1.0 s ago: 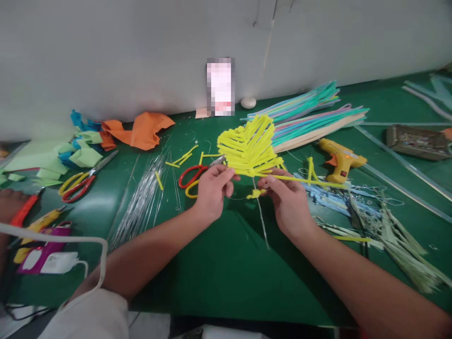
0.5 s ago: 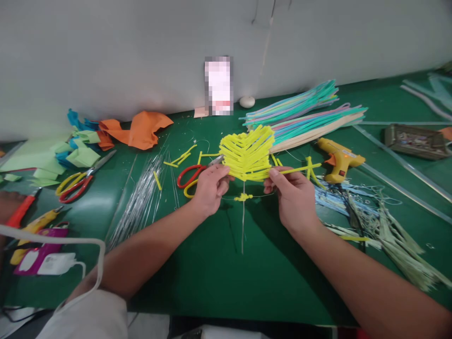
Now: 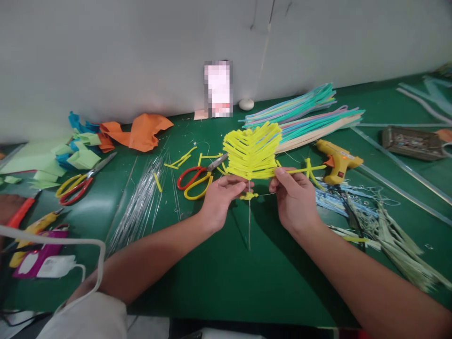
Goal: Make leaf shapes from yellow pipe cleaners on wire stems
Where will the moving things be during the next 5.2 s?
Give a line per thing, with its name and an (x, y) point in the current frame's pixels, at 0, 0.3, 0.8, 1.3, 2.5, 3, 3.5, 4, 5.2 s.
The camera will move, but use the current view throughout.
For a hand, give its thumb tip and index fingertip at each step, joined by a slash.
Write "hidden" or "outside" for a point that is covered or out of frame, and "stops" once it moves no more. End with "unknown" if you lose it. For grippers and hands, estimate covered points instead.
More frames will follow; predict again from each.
yellow pipe cleaner leaf on wire stem: (251, 157) (249, 160) (251, 162) (248, 163) (242, 167) stops
left hand: (249, 184)/(246, 183) (249, 186)/(245, 181) (251, 187)/(245, 183) (232, 165)/(229, 164) (254, 188)/(252, 178) stops
right hand: (275, 169)/(279, 174) (272, 169)/(275, 172) (274, 169)/(278, 170) (273, 170)/(276, 173) (270, 171)/(270, 174) (272, 171)/(269, 172) (271, 171)/(277, 172) (268, 173)/(268, 172) (265, 172)/(266, 172)

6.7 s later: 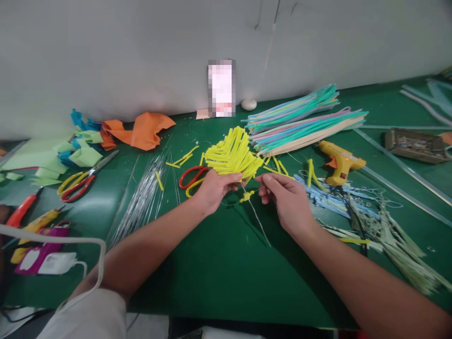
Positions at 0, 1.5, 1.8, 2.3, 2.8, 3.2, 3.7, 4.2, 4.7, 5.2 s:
yellow pipe cleaner leaf on wire stem: (235, 159) (245, 167) (247, 166) (254, 155) (238, 173) (242, 182) (243, 177) (244, 181) stops
left hand: (247, 175)/(246, 171) (245, 175)/(246, 169) (245, 178)/(246, 171) (243, 173)/(242, 171) (250, 193)/(253, 187) (223, 177)/(222, 180) (238, 194)/(236, 196) (231, 190)/(231, 188) (226, 195)/(230, 193) (224, 195)/(226, 199)
right hand: (263, 176)/(256, 180) (267, 172)/(267, 180) (262, 174)/(264, 183) (288, 167)/(272, 175) (267, 192)/(251, 191) (262, 189)/(254, 184) (252, 193)/(247, 192) (251, 194)/(248, 199) stops

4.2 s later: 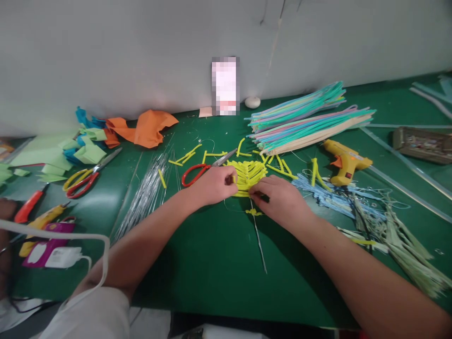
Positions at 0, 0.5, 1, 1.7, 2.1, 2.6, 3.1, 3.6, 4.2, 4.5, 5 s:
yellow pipe cleaner leaf on wire stem: (247, 180) (246, 180) (246, 180) (257, 185) (256, 185) (258, 183) (257, 183) (254, 183) stops
scissors with red and yellow handles: (207, 169) (207, 169) (207, 169) (207, 169) (207, 169) (207, 172) (199, 170) (188, 201) (191, 220) (196, 219) (198, 216)
left hand: (234, 188)/(234, 187) (229, 193)/(232, 192) (227, 193)/(228, 197) (236, 198)/(237, 198) (236, 193)/(236, 197) (200, 185)/(198, 180) (196, 183)/(187, 177) (189, 215)/(191, 207) (191, 232)/(189, 246) (196, 221)/(185, 250) (208, 218)/(189, 242)
right hand: (254, 193)/(251, 197) (254, 194)/(251, 197) (252, 196)/(250, 197) (247, 207)/(243, 205) (248, 197)/(246, 195) (243, 196)/(240, 199) (243, 198)/(239, 198) (245, 195)/(242, 196) stops

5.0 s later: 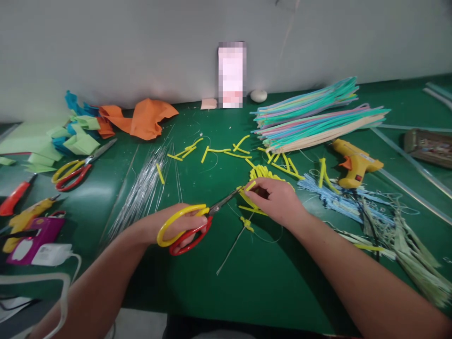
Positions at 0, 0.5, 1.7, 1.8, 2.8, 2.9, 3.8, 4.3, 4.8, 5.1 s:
yellow pipe cleaner leaf on wire stem: (258, 186) (258, 185) (257, 187) (259, 187) (269, 190) (269, 189) (254, 177) (256, 178) (259, 174) (255, 169)
scissors with red and yellow handles: (200, 218) (200, 219) (189, 180) (190, 180) (187, 182) stops
left hand: (209, 219)/(188, 243) (212, 229)/(183, 245) (190, 190)/(181, 185) (190, 189)/(183, 183) (269, 216)/(264, 205) (271, 218)/(267, 207) (256, 201)/(249, 199) (254, 201)/(252, 198) (251, 196)/(255, 198) (247, 189)/(249, 191)
right hand: (247, 192)/(246, 195) (248, 192)/(246, 195) (249, 192)/(250, 196) (249, 192)/(251, 197) (279, 175)/(273, 170) (280, 174)/(273, 169) (273, 183)/(268, 181) (284, 189)/(273, 181) (273, 178)/(276, 159) (278, 175)/(278, 158)

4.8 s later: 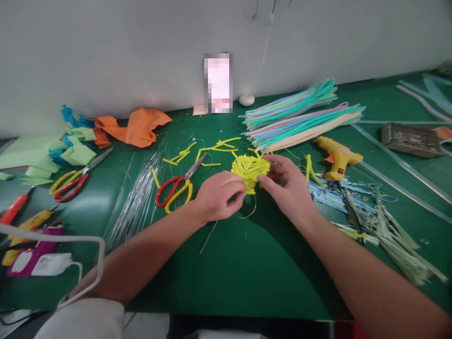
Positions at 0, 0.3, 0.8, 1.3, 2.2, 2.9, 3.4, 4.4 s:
yellow pipe cleaner leaf on wire stem: (249, 173) (244, 169) (245, 175) (246, 174) (246, 175) (244, 172) (244, 175) (238, 179)
left hand: (242, 194)/(245, 195) (237, 188)/(239, 189) (247, 198)/(246, 198) (243, 195)/(244, 198) (241, 194)/(242, 197) (245, 195)/(243, 196) (237, 195)/(234, 197) (217, 173)/(214, 170)
right hand: (261, 176)/(264, 159) (266, 172)/(266, 157) (262, 181)/(257, 180) (255, 199)/(253, 197) (259, 196)/(252, 196) (255, 197)/(251, 195) stops

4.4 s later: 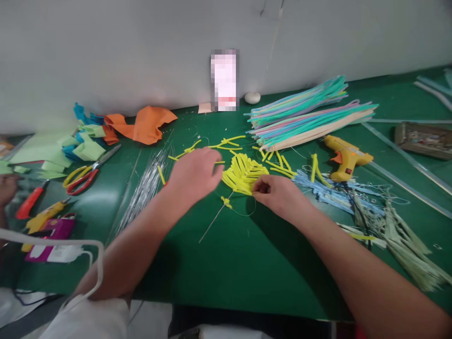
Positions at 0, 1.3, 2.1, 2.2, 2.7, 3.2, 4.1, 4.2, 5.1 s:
yellow pipe cleaner leaf on wire stem: (242, 177) (242, 172) (246, 169) stops
scissors with red and yellow handles: hidden (199, 168) (193, 165) (193, 164) (192, 163) (215, 189) (218, 191) (218, 191) (220, 196)
left hand: (221, 170)/(218, 168) (195, 181)/(191, 172) (198, 179)/(200, 162) (197, 175)/(201, 163) (191, 179)/(190, 163) (205, 200)/(212, 181) (214, 201)/(216, 185) (214, 201)/(217, 185) (220, 205)/(211, 201)
right hand: (258, 196)/(255, 194) (258, 180)/(260, 183) (261, 179)/(268, 186) (262, 179)/(268, 186) (259, 180)/(266, 186) (263, 175)/(270, 184) (264, 175)/(269, 183) (264, 175)/(269, 183) (263, 178)/(267, 184)

